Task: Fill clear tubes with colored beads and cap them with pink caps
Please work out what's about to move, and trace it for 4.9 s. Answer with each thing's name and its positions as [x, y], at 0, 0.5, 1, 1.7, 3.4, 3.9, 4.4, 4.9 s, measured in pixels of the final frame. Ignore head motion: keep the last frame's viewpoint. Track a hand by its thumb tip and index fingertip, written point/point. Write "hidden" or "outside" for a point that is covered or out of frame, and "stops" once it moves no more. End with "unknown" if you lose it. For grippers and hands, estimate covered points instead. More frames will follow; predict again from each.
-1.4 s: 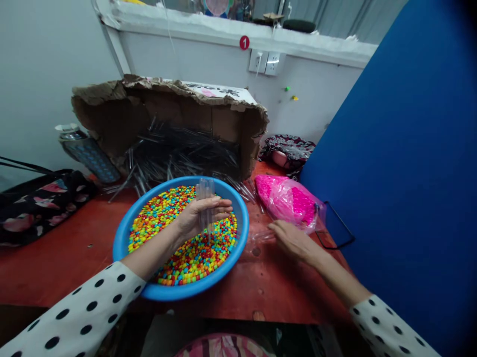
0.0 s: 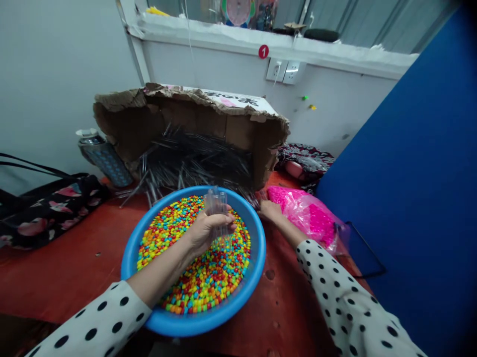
bundle of clear tubes: [217, 216] [215, 208] [243, 270] [215, 204] [295, 278] [279, 270] [249, 254] [211, 236]
left hand: [232, 220]/[229, 210] [232, 219]/[226, 210] [245, 254]/[252, 258] [232, 215]/[219, 192] [307, 299]/[292, 255] unknown
right hand: [257, 212]/[257, 207] [265, 207]/[270, 210] [246, 260]/[248, 264] [251, 199]/[250, 199] [284, 299]/[289, 253] unknown

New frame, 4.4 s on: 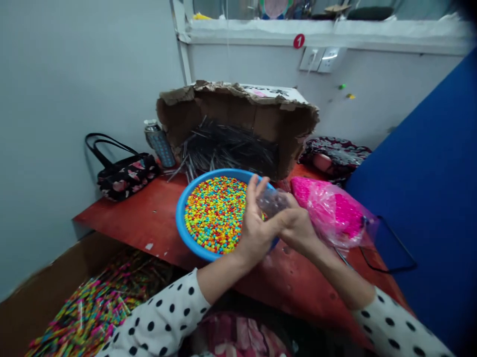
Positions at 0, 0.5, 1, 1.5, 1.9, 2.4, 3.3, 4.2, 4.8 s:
bundle of clear tubes: [271, 204] [236, 209] [226, 205] [227, 203] [227, 202] [226, 203] [226, 210] [224, 195] [230, 210]
left hand: [291, 211]/[257, 177] [196, 215]/[198, 204] [189, 218]/[193, 208] [190, 218]/[194, 208] [190, 218]/[194, 210] [190, 219]/[194, 209] [193, 204]/[198, 200] [221, 200]/[218, 202] [198, 193]/[199, 191]

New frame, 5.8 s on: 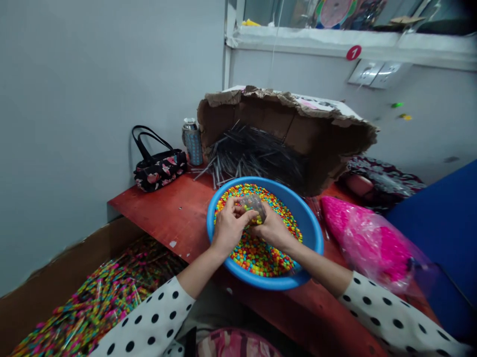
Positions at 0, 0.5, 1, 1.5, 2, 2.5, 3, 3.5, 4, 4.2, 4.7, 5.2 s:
bundle of clear tubes: [253, 210] [254, 210] [261, 210] [267, 208] [273, 202] [272, 206] [275, 205] [275, 217] [259, 206] [258, 205] [252, 207] [252, 210]
bunch of bead-filled tubes: hidden hidden hidden hidden [245, 204] [208, 237] [207, 232] [228, 203] [223, 203] [227, 203] [231, 206] [231, 207]
left hand: [255, 213]/[245, 202] [243, 195]/[241, 201] [240, 191]/[239, 194] [263, 204]/[259, 203] [259, 199]/[257, 197] [208, 236]/[212, 237] [206, 233]/[218, 226] [246, 193]/[243, 196] [241, 197]/[237, 197] [244, 201]/[240, 199] [251, 205]/[246, 202] [250, 204]/[248, 199]
right hand: [251, 230]/[250, 207] [247, 229]/[246, 210] [254, 228]/[252, 207] [262, 228]/[255, 208] [260, 216]/[264, 198] [265, 219]/[263, 203] [266, 218]/[266, 203] [283, 223]/[275, 217] [255, 221]/[248, 206] [254, 223]/[246, 204] [246, 225]/[239, 207] [243, 229]/[240, 208]

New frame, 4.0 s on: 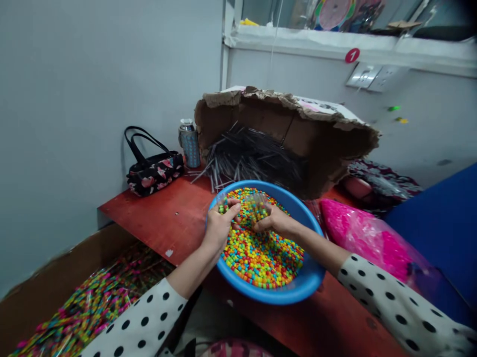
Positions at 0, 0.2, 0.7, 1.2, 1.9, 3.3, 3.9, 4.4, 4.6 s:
bundle of clear tubes: [261, 211] [260, 211] [254, 214] [255, 217] [250, 216] [257, 213] [260, 222] [261, 211] [260, 214]
bunch of bead-filled tubes: [224, 209] [228, 210] [232, 213] [232, 214] [220, 210] [235, 213] [225, 210] [233, 213] [235, 214]
left hand: [243, 203]/[239, 202] [246, 208]/[242, 205] [254, 212]/[249, 208] [253, 212]/[251, 206] [241, 202]/[237, 199] [256, 212]/[251, 207] [243, 204]/[237, 201] [251, 213]/[244, 210] [254, 216]/[249, 212]
right hand: [257, 228]/[249, 211] [257, 231]/[247, 209] [248, 234]/[241, 213] [246, 238]/[242, 214] [260, 230]/[251, 222] [253, 233]/[248, 216] [269, 230]/[264, 229] [259, 232]/[252, 220] [256, 235]/[246, 218]

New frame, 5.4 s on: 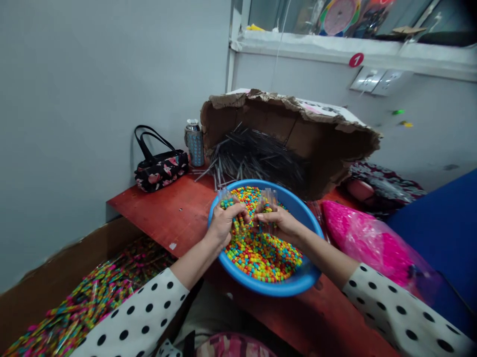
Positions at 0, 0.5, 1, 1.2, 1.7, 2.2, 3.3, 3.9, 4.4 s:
bundle of clear tubes: [268, 210] [264, 220] [257, 216] [262, 210] [256, 216] [260, 209] [277, 209] [270, 209] [305, 213]
left hand: [247, 204]/[242, 204] [247, 206]/[242, 201] [242, 202]/[237, 199] [241, 201]/[237, 199] [241, 201]/[236, 199] [242, 203]/[237, 200] [249, 206]/[242, 204] [255, 210]/[250, 206] [252, 208]/[243, 206]
right hand: [258, 218]/[259, 210] [262, 238]/[260, 232] [261, 229]/[255, 226] [255, 226]/[251, 217] [262, 221]/[260, 224] [256, 224]/[250, 215] [278, 219]/[275, 216] [258, 223]/[254, 209] [304, 224]/[300, 219]

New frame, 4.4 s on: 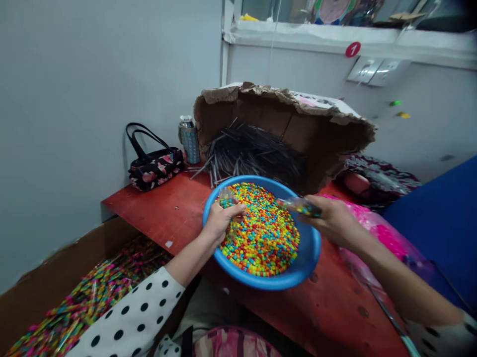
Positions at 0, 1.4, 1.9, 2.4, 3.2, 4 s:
bundle of clear tubes: [300, 207] [257, 212] [266, 211] [261, 210] [252, 209] [264, 208]
bunch of bead-filled tubes: [228, 207] [236, 210] [223, 205] [218, 204] [229, 208] [226, 208]
left hand: [247, 205]/[238, 202] [255, 211]/[252, 204] [240, 202]/[235, 196] [234, 198]/[230, 193] [248, 206]/[238, 197] [241, 203]/[235, 202]
right hand: [298, 219]/[295, 214] [247, 226]/[245, 211] [258, 218]/[255, 210] unknown

